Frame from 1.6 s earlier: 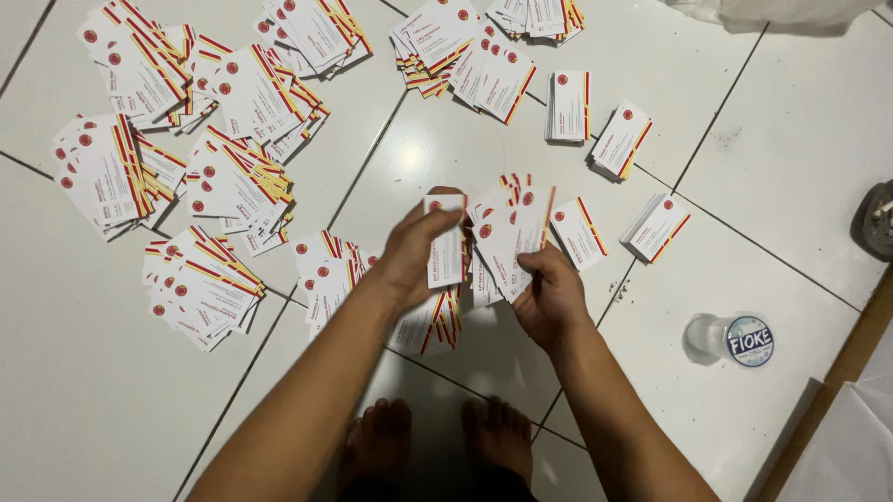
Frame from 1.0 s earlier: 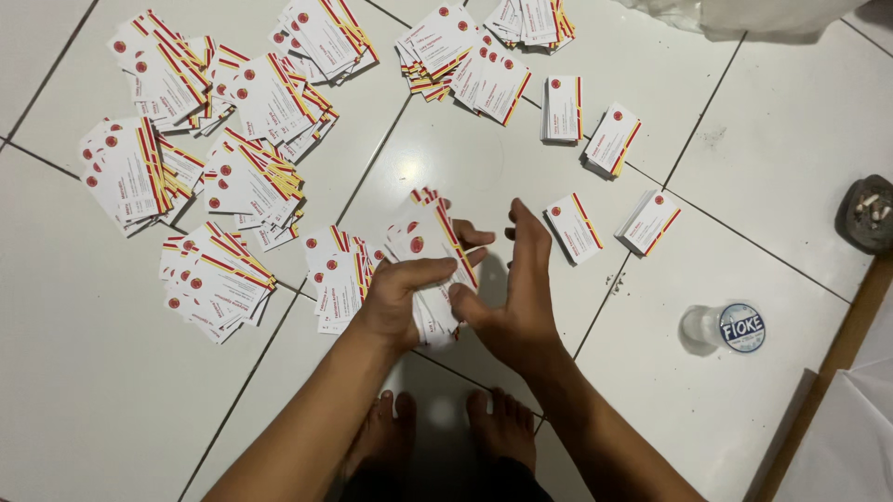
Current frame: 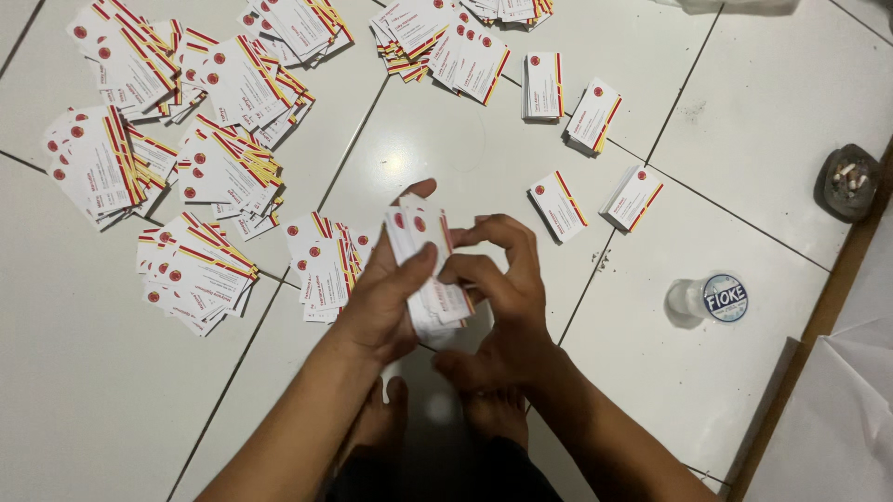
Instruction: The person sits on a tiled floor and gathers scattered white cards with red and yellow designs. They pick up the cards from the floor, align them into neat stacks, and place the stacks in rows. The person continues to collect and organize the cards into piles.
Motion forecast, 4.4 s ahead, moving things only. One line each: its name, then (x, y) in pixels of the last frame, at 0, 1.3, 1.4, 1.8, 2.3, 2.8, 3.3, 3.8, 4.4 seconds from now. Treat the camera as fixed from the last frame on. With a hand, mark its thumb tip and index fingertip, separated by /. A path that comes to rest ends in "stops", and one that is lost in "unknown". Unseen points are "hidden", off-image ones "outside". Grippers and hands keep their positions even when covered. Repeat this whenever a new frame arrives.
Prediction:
stack of white cards with red and yellow stripes: (428, 269) (454, 327) (469, 313) (486, 304) (456, 346) (462, 336) (447, 249) (484, 155) (481, 162)
left hand: (434, 256)/(435, 195) (479, 342)/(485, 240) (477, 354)/(491, 250) (477, 354)/(506, 330) (461, 308)/(475, 289) (465, 310)/(478, 297) (475, 255)/(437, 261) (389, 180)/(386, 168) (392, 113)/(372, 104)
right hand: (420, 367)/(450, 284) (474, 398)/(458, 273) (489, 392)/(480, 259) (482, 379)/(498, 245) (471, 404)/(461, 292) (475, 417)/(483, 334) (446, 312)/(470, 293) (480, 193)/(499, 177) outside/(545, 5)

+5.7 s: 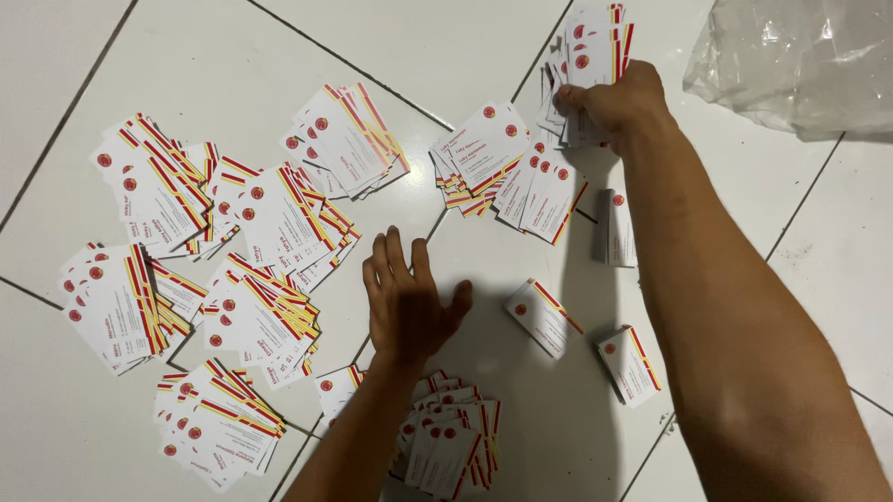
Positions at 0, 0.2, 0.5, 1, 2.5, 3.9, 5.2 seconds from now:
stack of white cards with red and yellow stripes: (589, 70) (623, 45) (590, 62) (470, 313) (434, 461) outside (628, 365)
left hand: (467, 288)/(418, 249) (468, 287)/(420, 251) (470, 292)/(419, 249) (506, 411)/(535, 342) outside outside (707, 483)/(691, 387)
right hand: (561, 103)/(587, 89) (612, 76)/(646, 34) (608, 116)/(631, 95) (497, 417)/(455, 366) outside outside (622, 435)/(641, 415)

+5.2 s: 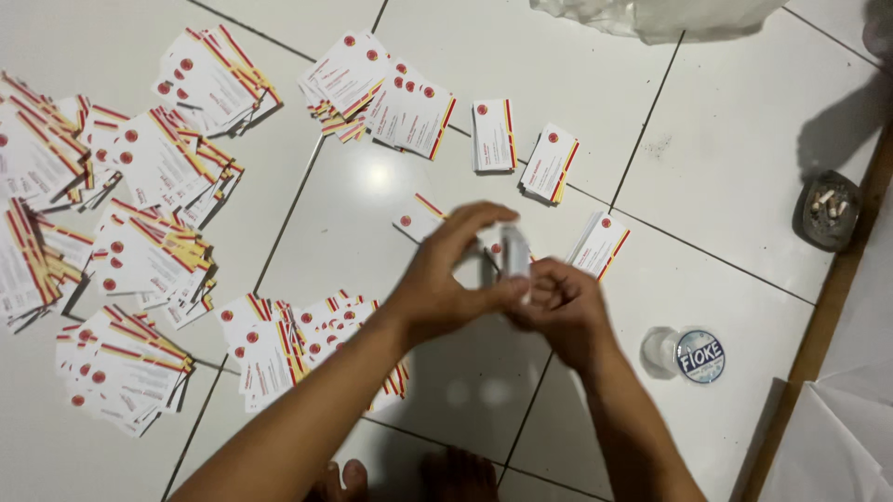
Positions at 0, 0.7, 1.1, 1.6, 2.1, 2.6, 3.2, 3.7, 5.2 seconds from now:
stack of white cards with red and yellow stripes: (513, 261) (598, 166) stops
stack of white cards with red and yellow stripes: (493, 135) (493, 135) (493, 135) (493, 135) (493, 135) (493, 135) (468, 127) (454, 144) (503, 407)
left hand: (528, 300)/(515, 229) (423, 155)/(424, 106) (433, 154)/(429, 99) (473, 187)/(504, 129) (465, 188)/(497, 137) (485, 129)/(465, 97) (461, 158)/(454, 141) (380, 139)/(360, 125) (534, 394)/(519, 349)
right hand: (500, 311)/(516, 292) (582, 179)/(600, 186) (598, 173)/(606, 186) (531, 222)/(549, 144) (539, 219)/(544, 139) (532, 128)/(552, 99) (454, 146)/(493, 139) (458, 175)/(470, 148) outside/(536, 395)

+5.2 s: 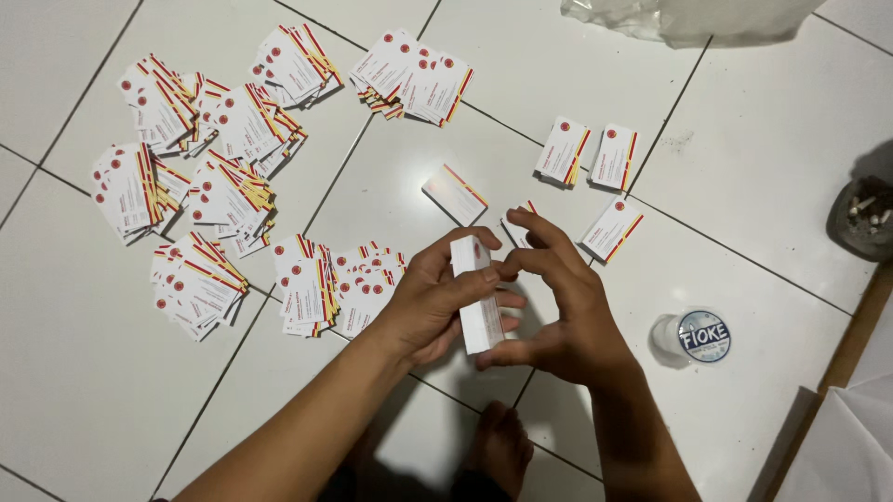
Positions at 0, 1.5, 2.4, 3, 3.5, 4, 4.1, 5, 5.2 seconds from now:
stack of white cards with red and yellow stripes: (477, 294) (506, 128) (484, 120) stops
stack of white cards with red and yellow stripes: (611, 229) (611, 229) (615, 228) (562, 244) (444, 250) (429, 262) (434, 258) (486, 224) (610, 180)
left hand: (500, 279)/(498, 255) (499, 142)/(497, 137) (489, 130)/(460, 90) (526, 231)/(544, 206) (472, 255)/(471, 244) (449, 282)/(464, 259) (449, 273)/(471, 218) (504, 236)/(492, 221) (480, 195)/(458, 146)
right hand: (477, 375)/(502, 281) (552, 163)/(571, 167) (602, 231)/(632, 237) (566, 258)/(555, 222) (503, 301)/(531, 262) (439, 334)/(433, 219) (434, 331)/(437, 215) (495, 294)/(507, 275) (596, 218)/(621, 212)

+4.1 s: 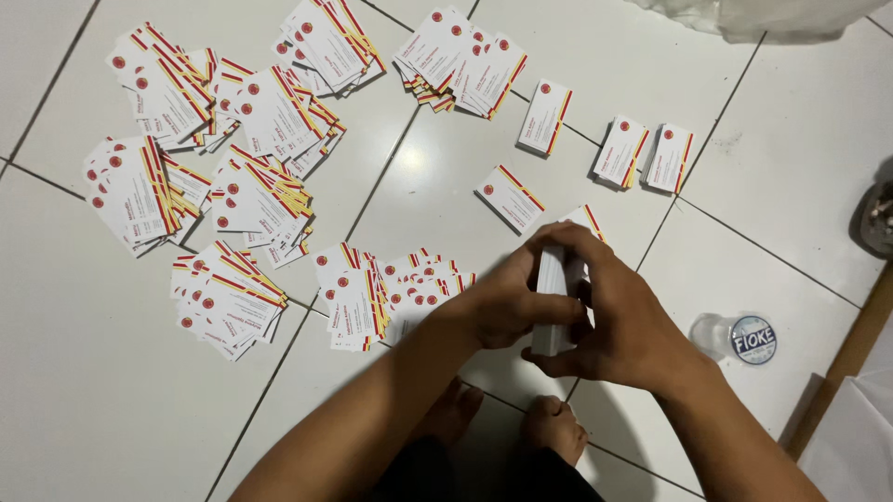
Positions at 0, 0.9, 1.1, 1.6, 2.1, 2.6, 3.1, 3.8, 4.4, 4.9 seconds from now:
stack of white cards with red and yellow stripes: (554, 300) (589, 253) (686, 194) (722, 179) stops
stack of white cards with red and yellow stripes: (582, 226) (582, 226) (582, 226) (582, 226) (582, 226) (581, 238) (602, 256) (531, 292) (549, 338) (569, 338)
left hand: (579, 320)/(589, 254) (627, 275)/(609, 256) (595, 227)/(555, 164) (500, 229)/(454, 189) (480, 224)/(454, 194) (475, 225)/(442, 202) (504, 247)/(472, 216) (553, 264)/(554, 258) (588, 331)/(592, 289) (589, 352)/(601, 295)
right hand: (547, 372)/(542, 246) (577, 316)/(595, 300) (667, 232)/(693, 226) (697, 209)/(725, 206) (630, 243)/(658, 226) (573, 266)/(596, 244) (610, 293)/(624, 270) (541, 384)/(550, 336) (541, 411)/(570, 278) (570, 412)/(585, 315)

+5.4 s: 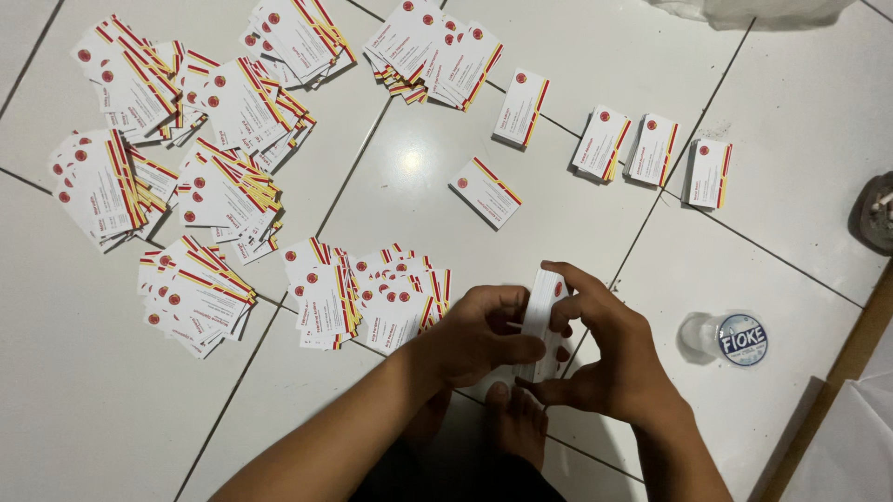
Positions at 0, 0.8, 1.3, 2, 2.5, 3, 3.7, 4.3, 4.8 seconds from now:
stack of white cards with red and yellow stripes: (486, 192) (486, 192) (486, 192) (486, 192) (483, 190) (514, 231) (448, 292) (470, 308) (480, 336)
stack of white cards with red and yellow stripes: (543, 325) (525, 349) (600, 259) (615, 249) (626, 242) stops
left hand: (544, 360)/(557, 334) (543, 323)/(542, 336) (476, 255)/(508, 284) (453, 221)/(445, 221) (478, 194)/(467, 202) (447, 207)/(421, 206) (472, 273)/(466, 249) (502, 304)/(512, 283) (503, 310)/(512, 253)
right hand: (539, 394)/(559, 341) (525, 405)/(520, 331) (590, 312)/(615, 270) (571, 229)/(595, 207) (479, 223)/(503, 194) (520, 258)/(533, 236) (756, 251)/(783, 237) (503, 380)/(466, 254) (489, 408)/(502, 274)

